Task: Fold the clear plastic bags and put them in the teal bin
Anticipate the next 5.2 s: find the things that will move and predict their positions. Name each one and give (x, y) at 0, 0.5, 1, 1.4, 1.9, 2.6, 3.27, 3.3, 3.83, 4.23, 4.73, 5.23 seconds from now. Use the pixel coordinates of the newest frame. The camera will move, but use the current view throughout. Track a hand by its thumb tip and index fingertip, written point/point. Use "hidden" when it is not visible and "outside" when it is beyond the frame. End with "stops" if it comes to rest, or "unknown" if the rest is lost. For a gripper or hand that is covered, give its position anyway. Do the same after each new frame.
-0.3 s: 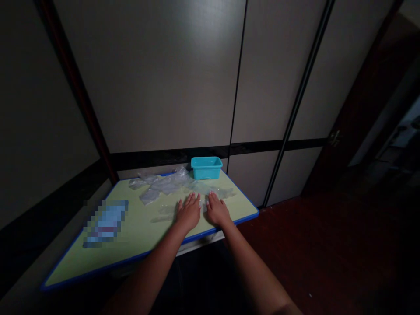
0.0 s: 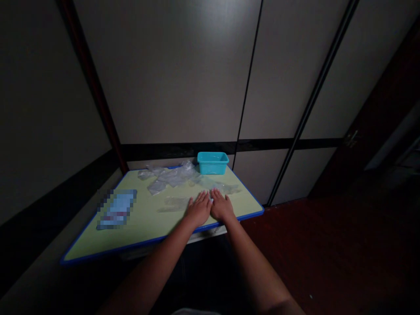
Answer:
clear plastic bag: (185, 204) (184, 204) (183, 205) (183, 204) (199, 201) (192, 203) (191, 203) (191, 203) (191, 203) (197, 202) (203, 202) (201, 201)
left hand: (210, 202)/(209, 194) (212, 201)/(207, 195) (213, 202)/(207, 195) (212, 201)/(206, 195) (197, 205)/(194, 197) (179, 205)/(167, 198) (179, 206)/(168, 197) (179, 206)/(167, 198) (177, 206)/(163, 196) (199, 211)/(193, 195) (206, 210)/(198, 196) unknown

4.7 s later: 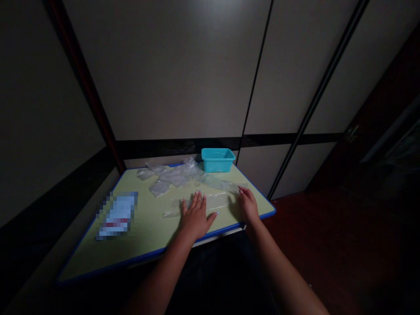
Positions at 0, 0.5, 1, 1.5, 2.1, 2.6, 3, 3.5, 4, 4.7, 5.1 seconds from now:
clear plastic bag: (211, 203) (210, 203) (209, 204) (209, 202) (208, 202) (208, 200) (206, 201) (206, 201) (206, 201) (204, 200) (200, 200)
right hand: (240, 192)/(236, 187) (250, 205)/(244, 204) (243, 207)/(238, 205) (239, 199)/(236, 193) (224, 197)/(221, 193) (225, 199)/(225, 197) (226, 199)/(227, 197) (223, 198)/(223, 193) (223, 196)/(222, 194) (217, 196)/(216, 189) (206, 200)/(207, 189)

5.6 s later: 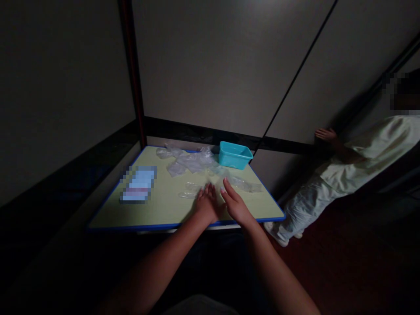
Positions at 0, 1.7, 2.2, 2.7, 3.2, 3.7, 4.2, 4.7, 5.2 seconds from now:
clear plastic bag: (214, 186) hidden (194, 189) (196, 188) (198, 186) (200, 187) (202, 191) (198, 188) (196, 188)

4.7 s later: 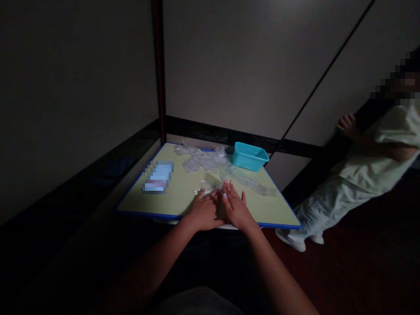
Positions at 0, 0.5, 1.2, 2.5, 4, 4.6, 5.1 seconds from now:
left hand: (228, 222)/(227, 196) (228, 225)/(229, 197) (226, 219)/(229, 195) (203, 209)/(202, 197) (206, 193)/(207, 184) stops
right hand: (222, 195)/(220, 185) (211, 199)/(212, 189) (204, 199)/(206, 191) (203, 203)/(204, 192) (204, 204)/(208, 192) (217, 205)/(217, 196) (216, 206)/(214, 197)

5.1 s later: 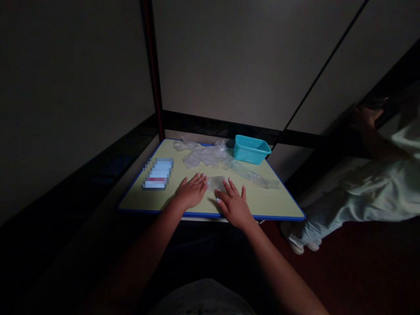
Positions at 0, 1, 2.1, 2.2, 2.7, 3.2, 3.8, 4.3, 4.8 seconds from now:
right hand: (217, 201)/(215, 192) (220, 200)/(219, 192) (217, 197)/(220, 188) (218, 197)/(220, 189) (222, 197)/(221, 191) (213, 192)/(213, 179) (215, 194)/(215, 182) (213, 188)/(218, 178) (214, 189)/(219, 178)

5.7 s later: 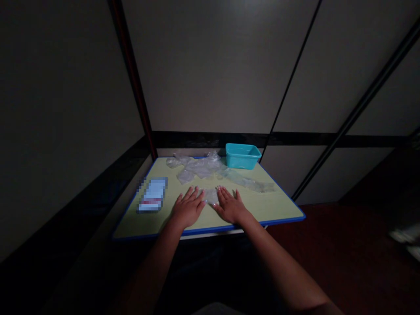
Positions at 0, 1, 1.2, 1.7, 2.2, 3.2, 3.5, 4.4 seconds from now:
clear plastic bag: (211, 196) (199, 196) (215, 193) (210, 196) (211, 195) (215, 197) stops
left hand: (204, 202)/(204, 192) (229, 198)/(218, 188) (223, 199)/(215, 189) (206, 195)/(200, 186) (210, 181)/(208, 182) (216, 196)/(209, 189) stops
right hand: (213, 203)/(217, 189) (217, 206)/(215, 190) (215, 205)/(217, 189) (212, 206)/(217, 189) (221, 198)/(223, 184) (222, 189)/(222, 188) (221, 189)/(220, 189) (218, 190)/(217, 187)

